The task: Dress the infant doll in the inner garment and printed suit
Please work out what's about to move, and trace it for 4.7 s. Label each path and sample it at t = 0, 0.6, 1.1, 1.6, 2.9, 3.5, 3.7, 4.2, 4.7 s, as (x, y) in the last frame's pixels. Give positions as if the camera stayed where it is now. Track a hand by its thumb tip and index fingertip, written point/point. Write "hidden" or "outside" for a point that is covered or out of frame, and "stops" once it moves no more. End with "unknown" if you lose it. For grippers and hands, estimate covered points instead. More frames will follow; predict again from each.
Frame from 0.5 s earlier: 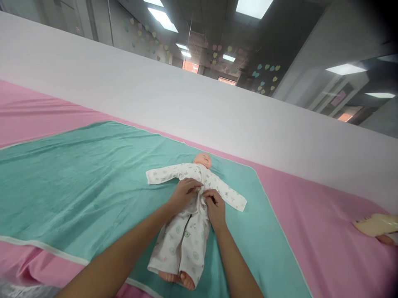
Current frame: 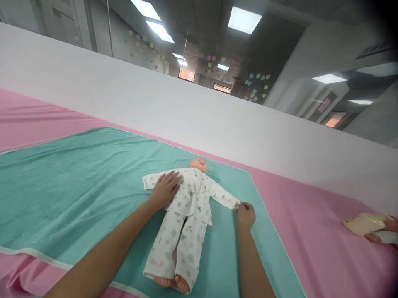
left hand: (178, 186)/(183, 179) (151, 176)/(147, 181) (145, 169)/(146, 171) unknown
right hand: (241, 204)/(240, 203) (239, 201)/(241, 200) (242, 202)/(244, 195) (241, 201)/(246, 193) (237, 200)/(237, 194) (234, 200)/(235, 194) (235, 200)/(234, 194) (238, 201)/(235, 196) (240, 201)/(237, 198)

